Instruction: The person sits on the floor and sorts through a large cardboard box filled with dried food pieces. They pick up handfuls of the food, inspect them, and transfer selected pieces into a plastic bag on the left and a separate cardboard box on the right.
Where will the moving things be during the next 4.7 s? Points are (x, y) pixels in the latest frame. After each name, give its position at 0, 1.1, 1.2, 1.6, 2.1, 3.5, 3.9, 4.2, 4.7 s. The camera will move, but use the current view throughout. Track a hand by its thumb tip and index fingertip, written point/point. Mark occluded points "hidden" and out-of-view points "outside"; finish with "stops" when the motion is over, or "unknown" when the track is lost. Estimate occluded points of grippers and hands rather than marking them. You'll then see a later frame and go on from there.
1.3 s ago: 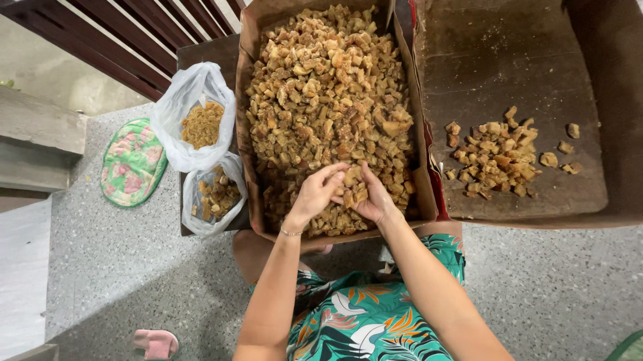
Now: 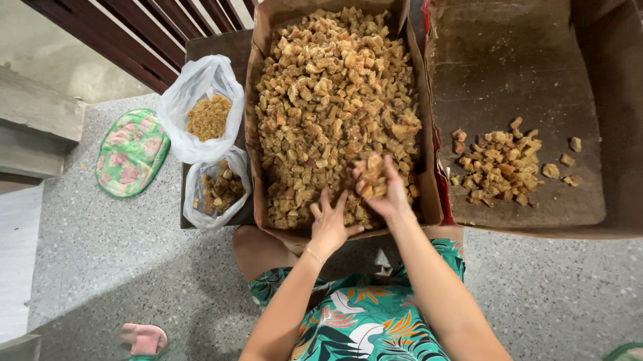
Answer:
handful of dried food pieces: hidden (351, 171) (351, 173) (355, 175) (355, 179) (374, 176) (373, 177) (368, 176) (358, 176)
left hand: (362, 231)/(343, 193) (350, 180)/(356, 149) (346, 182)/(351, 149) (341, 174)/(348, 160) (352, 188)/(353, 178) (342, 161)/(336, 138) (336, 171)/(328, 153) (330, 174)/(332, 155) (324, 159)/(336, 158)
right hand: (389, 155)/(370, 154) (371, 149)/(347, 149) (371, 153)/(347, 154) (369, 159)/(347, 156) (373, 156)/(342, 159) (387, 157)/(371, 162) (384, 159)/(372, 155) (378, 157)/(363, 154) (366, 160)/(352, 165)

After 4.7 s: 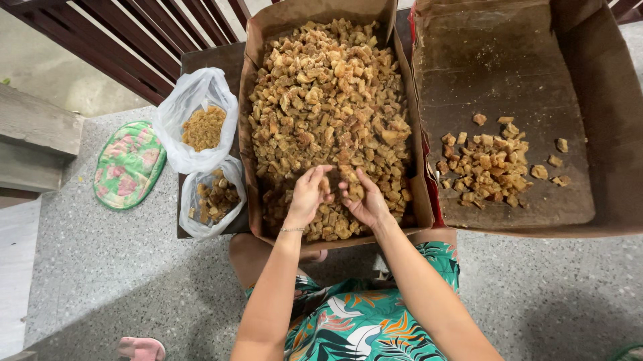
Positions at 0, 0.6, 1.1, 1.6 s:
left hand: (320, 169)/(331, 168) (341, 184)/(341, 174) (336, 185)/(336, 169) (335, 182)/(330, 171)
right hand: (360, 170)/(347, 175) (350, 178)/(344, 177) (358, 174)/(349, 170) (346, 182)/(340, 173)

